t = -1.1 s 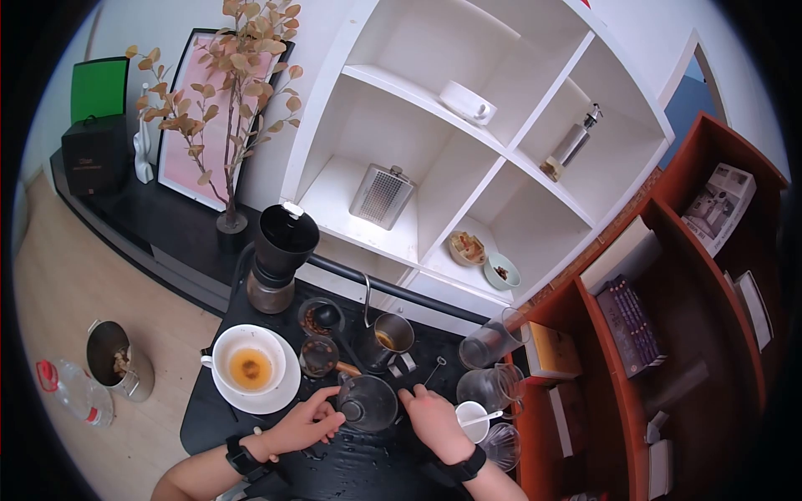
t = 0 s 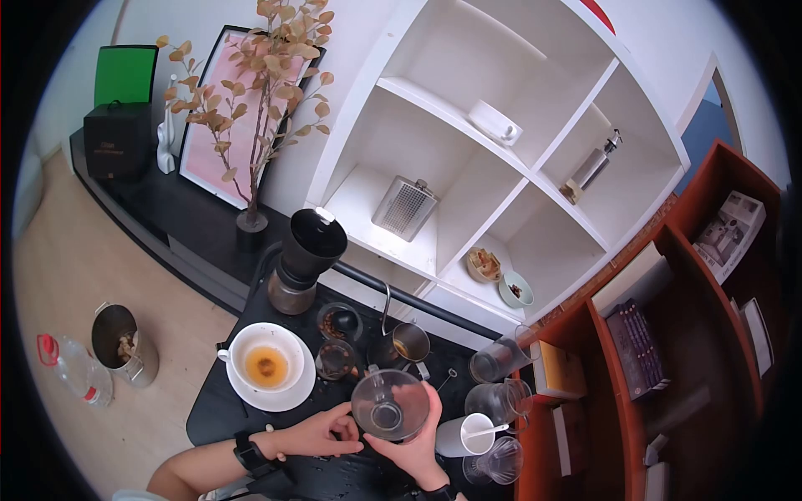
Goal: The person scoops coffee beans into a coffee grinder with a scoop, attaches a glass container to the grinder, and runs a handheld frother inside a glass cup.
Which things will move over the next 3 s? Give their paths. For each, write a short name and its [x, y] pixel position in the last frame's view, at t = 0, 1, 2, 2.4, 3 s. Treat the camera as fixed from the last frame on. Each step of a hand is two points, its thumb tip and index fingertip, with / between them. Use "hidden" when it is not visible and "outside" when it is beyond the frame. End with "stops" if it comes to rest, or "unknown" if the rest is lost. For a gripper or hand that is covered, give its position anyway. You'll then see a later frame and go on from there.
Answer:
clear glass cup: [390, 405] [385, 369] [381, 415] stops
left hand: [361, 448]/[369, 406] [355, 433]/[364, 430] [350, 434]/[352, 439] [332, 450]/[335, 447] [243, 361]/[234, 323]
right hand: [363, 434]/[418, 381] [355, 400]/[416, 352] [364, 440]/[411, 399] [423, 456]/[453, 431] [433, 463]/[444, 451]

